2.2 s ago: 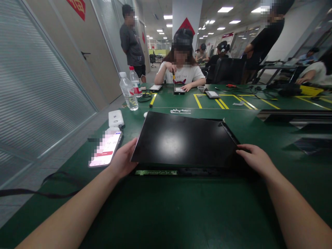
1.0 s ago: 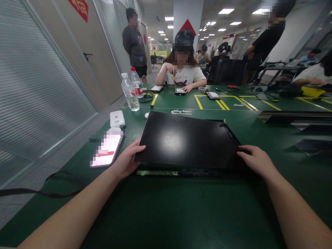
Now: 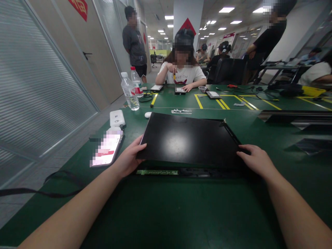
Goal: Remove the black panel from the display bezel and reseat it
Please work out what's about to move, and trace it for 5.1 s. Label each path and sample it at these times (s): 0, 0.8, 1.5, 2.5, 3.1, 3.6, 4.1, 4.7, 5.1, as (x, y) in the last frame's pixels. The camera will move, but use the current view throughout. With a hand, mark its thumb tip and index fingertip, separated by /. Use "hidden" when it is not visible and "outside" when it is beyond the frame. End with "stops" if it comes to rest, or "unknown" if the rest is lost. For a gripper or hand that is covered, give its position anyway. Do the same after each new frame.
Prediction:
left hand: (150, 145)/(151, 133) (150, 146)/(151, 135) (148, 144)/(149, 135) (146, 146)/(144, 140) (146, 150)/(145, 143) (149, 153)/(148, 145) (146, 167)/(151, 156) (145, 166)/(151, 158) (146, 150)/(146, 144)
right hand: (236, 151)/(236, 148) (241, 151)/(236, 148) (242, 154)/(235, 148) (240, 152)/(235, 148) (241, 153)/(235, 148) (242, 154)/(235, 147) (242, 155)/(235, 149) stops

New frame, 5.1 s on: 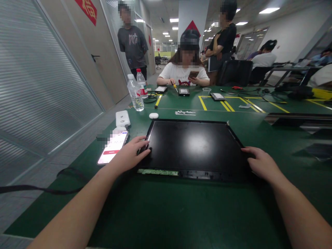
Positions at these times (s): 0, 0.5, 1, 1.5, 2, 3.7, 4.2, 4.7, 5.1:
thin glossy black panel: (193, 146) (193, 146) (193, 146) (194, 143) (193, 144) (194, 136) (205, 140) (244, 126) (280, 134)
left hand: (150, 150)/(150, 144) (144, 147)/(148, 141) (145, 148)/(147, 145) (146, 145)/(146, 137) (151, 143)/(148, 136) (150, 140)/(149, 132) (146, 137)/(148, 134) (151, 144)/(152, 138) (154, 155)/(155, 145)
right hand: (248, 160)/(239, 152) (248, 160)/(240, 151) (247, 159)/(240, 151) (248, 158)/(241, 151) (248, 158)/(241, 151) (246, 148)/(247, 145) (260, 146)/(252, 148) (278, 144)/(275, 135) (279, 148)/(290, 146)

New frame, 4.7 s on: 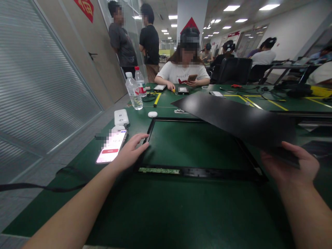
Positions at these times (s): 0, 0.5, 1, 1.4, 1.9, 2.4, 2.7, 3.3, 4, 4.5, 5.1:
thin glossy black panel: (243, 124) (279, 132) (276, 136) (274, 136) (271, 135) (272, 127) (250, 124) (216, 137) (186, 131) (186, 135) (190, 140)
left hand: (150, 142)/(150, 137) (153, 154)/(154, 143) (153, 154)/(153, 146) (153, 154)/(153, 147) (153, 154)/(153, 147) (152, 149)/(152, 139) (142, 134)/(144, 133) (143, 132)/(151, 135) (138, 133)/(141, 125) (142, 135)/(142, 129) (146, 141)/(149, 134)
right hand: (276, 142)/(274, 132) (277, 145)/(288, 143) (266, 150)/(275, 145) (265, 150)/(270, 144) (266, 150)/(274, 146) (283, 146)/(292, 137) (296, 146)/(304, 132) (285, 148)/(281, 134) (254, 148)/(247, 137) (248, 146)/(246, 141) (250, 145)/(249, 144)

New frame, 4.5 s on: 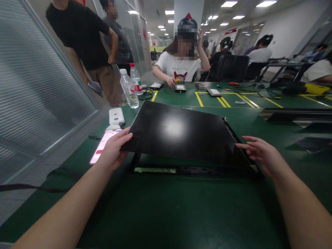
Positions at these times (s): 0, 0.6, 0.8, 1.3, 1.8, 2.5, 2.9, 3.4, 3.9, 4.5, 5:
thin glossy black panel: (183, 133) (186, 139) (187, 139) (188, 140) (189, 139) (190, 140) (190, 139) (190, 140) (189, 139) (186, 136) (188, 137)
left hand: (137, 134)/(138, 128) (141, 140)/(145, 133) (144, 141)/(146, 133) (145, 142)/(147, 134) (146, 142)/(147, 133) (148, 147)/(149, 136) (148, 147)/(149, 136) (148, 147)/(148, 133) (144, 142)/(146, 132) (142, 137)/(146, 128) (143, 138)/(147, 129)

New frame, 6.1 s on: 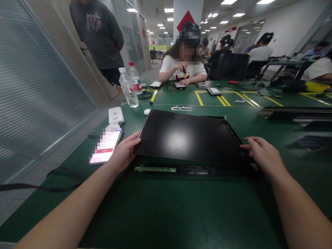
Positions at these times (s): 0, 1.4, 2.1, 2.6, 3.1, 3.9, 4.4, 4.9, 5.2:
left hand: (144, 140)/(148, 131) (146, 142)/(148, 130) (146, 143)/(145, 133) (147, 146)/(145, 139) stops

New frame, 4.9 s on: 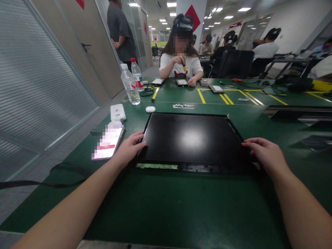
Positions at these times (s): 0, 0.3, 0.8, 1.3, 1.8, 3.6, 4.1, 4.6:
left hand: (149, 143)/(148, 137) (148, 143)/(148, 137) (148, 143)/(147, 138) (150, 145)/(148, 136) (148, 160)/(152, 141) (142, 144)/(147, 143) (144, 145)/(148, 144) (142, 139)/(146, 138)

